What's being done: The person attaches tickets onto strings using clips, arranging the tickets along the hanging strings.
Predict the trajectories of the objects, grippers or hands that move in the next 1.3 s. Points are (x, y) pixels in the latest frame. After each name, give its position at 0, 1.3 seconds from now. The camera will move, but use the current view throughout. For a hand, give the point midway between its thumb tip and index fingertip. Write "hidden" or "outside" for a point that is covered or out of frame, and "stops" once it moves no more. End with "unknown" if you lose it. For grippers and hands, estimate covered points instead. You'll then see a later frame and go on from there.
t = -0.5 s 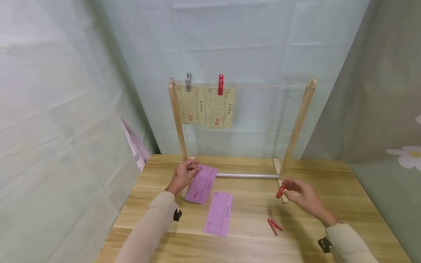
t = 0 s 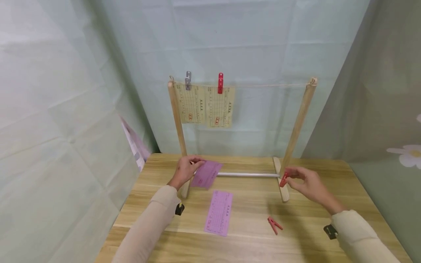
purple paper ticket: (207, 175) (219, 154)
red plastic clip: (284, 180) (284, 153)
left hand: (197, 162) (203, 145)
right hand: (279, 177) (279, 150)

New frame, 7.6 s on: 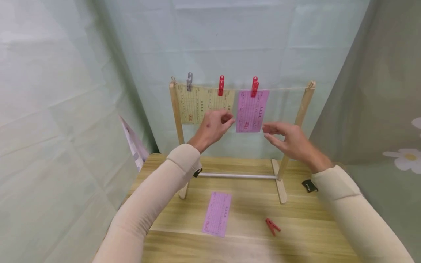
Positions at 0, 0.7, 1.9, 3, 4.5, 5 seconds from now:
purple paper ticket: (217, 214) (217, 214) (217, 214) (217, 214) (221, 202) (223, 199)
red plastic clip: (272, 226) (272, 226) (272, 226) (271, 223) (271, 210) (274, 198)
left hand: (228, 120) (221, 149) (207, 187) (206, 192) (209, 182) (213, 179)
right hand: (258, 132) (262, 169) (263, 207) (264, 224) (269, 208) (272, 195)

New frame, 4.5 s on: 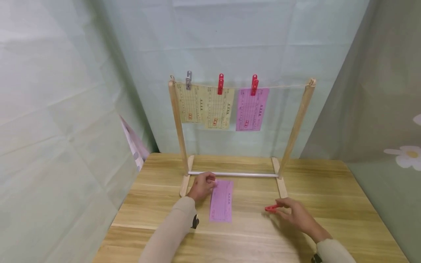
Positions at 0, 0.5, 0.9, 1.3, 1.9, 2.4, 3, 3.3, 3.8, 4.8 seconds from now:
purple paper ticket: (222, 201) (224, 198) (228, 191) (233, 178) (244, 168) (255, 154) (267, 138) (273, 128) (279, 117) (286, 106)
red plastic clip: (272, 209) (275, 197) (277, 187) (280, 176) (285, 162) (290, 150) (296, 131) (300, 114) (301, 97) (298, 74)
left hand: (209, 182) (213, 179) (216, 175) (221, 166) (231, 154) (242, 140) (253, 123) (258, 114) (265, 103) (271, 89)
right hand: (269, 208) (272, 194) (275, 182) (278, 172) (281, 155) (285, 143) (291, 126) (297, 111) (299, 92) (295, 67)

